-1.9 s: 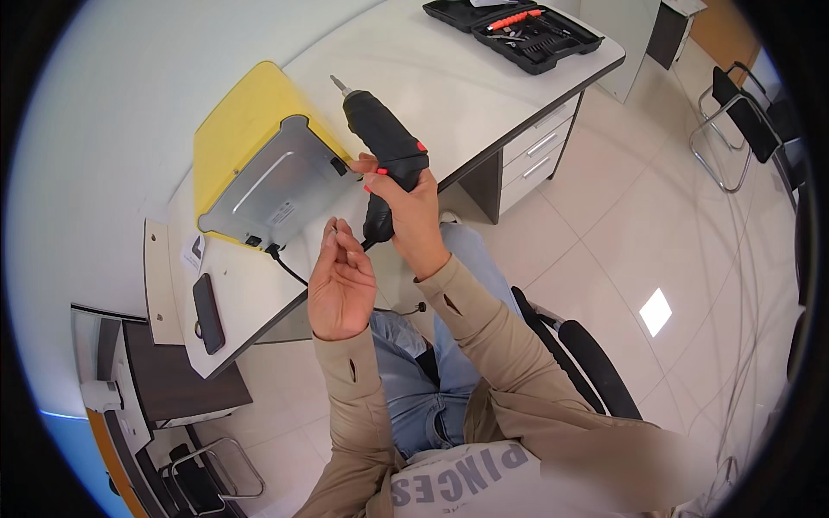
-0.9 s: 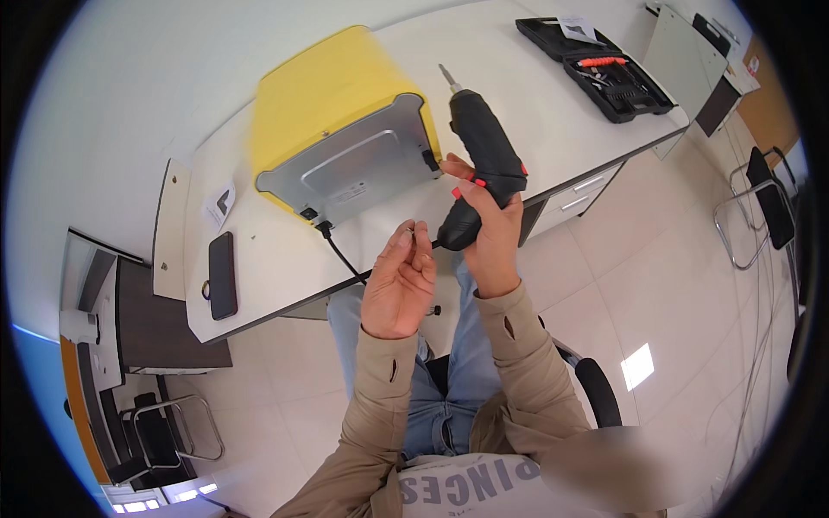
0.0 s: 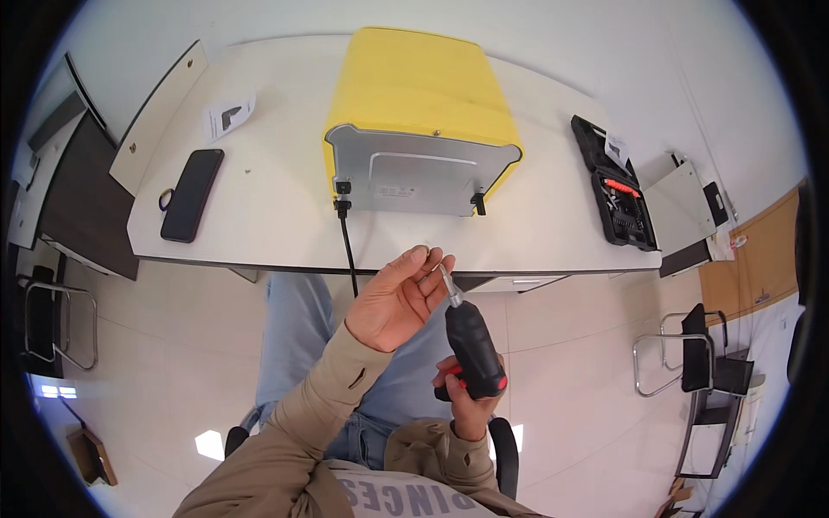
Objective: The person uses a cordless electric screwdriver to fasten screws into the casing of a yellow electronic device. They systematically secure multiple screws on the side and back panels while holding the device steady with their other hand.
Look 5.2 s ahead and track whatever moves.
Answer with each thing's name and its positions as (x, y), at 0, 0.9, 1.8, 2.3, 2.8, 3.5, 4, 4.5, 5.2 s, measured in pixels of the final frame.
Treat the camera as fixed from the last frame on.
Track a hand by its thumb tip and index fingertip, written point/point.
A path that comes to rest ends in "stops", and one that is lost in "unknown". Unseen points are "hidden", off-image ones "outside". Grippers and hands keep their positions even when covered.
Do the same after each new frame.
black cordless screwdriver: (473, 347) (460, 348) (490, 293) (504, 294) (563, 316) (616, 384) (613, 385) (602, 316) (533, 205)
small metal screw: (433, 260) (423, 259) (479, 201) hidden hidden hidden hidden hidden hidden
left hand: (407, 253)/(421, 250) (408, 258)/(423, 259) (469, 198)/(484, 203) (456, 195)/(478, 210) (453, 235)/(463, 245) (414, 318)/(417, 327) (376, 330)/(377, 335) (319, 366)/(323, 365) (276, 388)/(282, 384)
right hand: (444, 377)/(467, 348) (438, 377)/(462, 347) (459, 324)/(496, 299) (473, 314)/(487, 301) (536, 325)/(536, 314) (589, 390)/(599, 376) (587, 387)/(598, 368) (580, 314)/(585, 305) (525, 219)/(551, 195)

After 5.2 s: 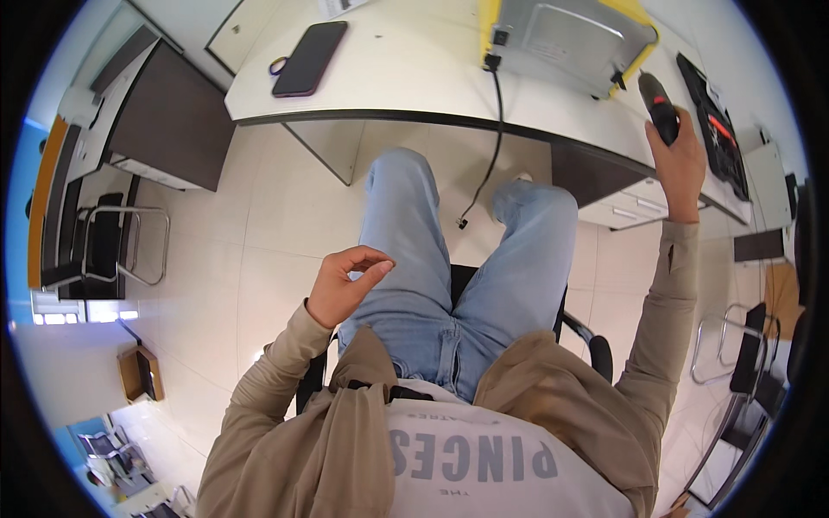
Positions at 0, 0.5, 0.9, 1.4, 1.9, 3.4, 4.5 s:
black cordless screwdriver: (659, 109) (637, 106) (645, 103) (654, 109) (641, 105) stops
left hand: (384, 267)/(390, 265) (344, 296)/(332, 275) (331, 328)/(291, 295) (342, 362)/(308, 348) (345, 367)/(315, 356) (294, 380)/(295, 394) unknown
right hand: (650, 123)/(671, 109) (631, 114)/(646, 93) (633, 105)/(646, 84) (641, 111)/(648, 94) (586, 216)/(586, 194) (417, 132)/(417, 126) (407, 111)/(408, 106)

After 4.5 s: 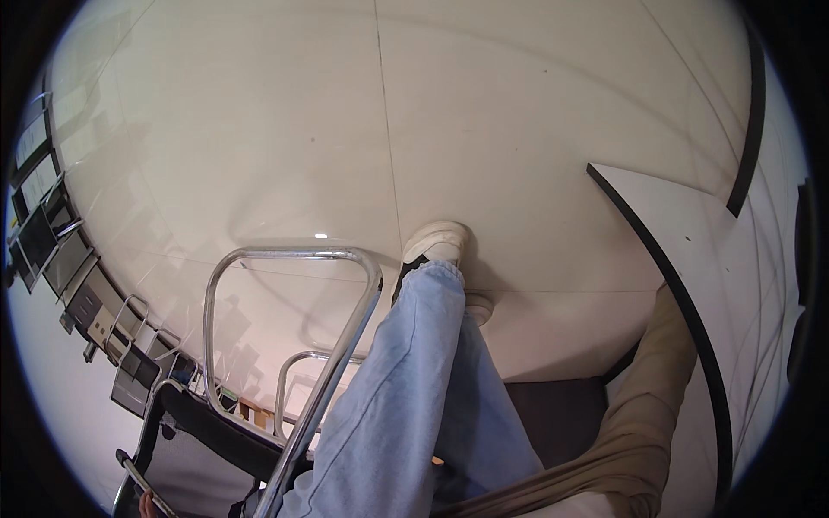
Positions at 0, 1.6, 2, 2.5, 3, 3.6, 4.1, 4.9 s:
right hand: (677, 219)/(682, 217) (685, 231)/(688, 229) (679, 235)/(680, 237) (626, 255)/(622, 260) (484, 162)/(480, 156) outside outside outside

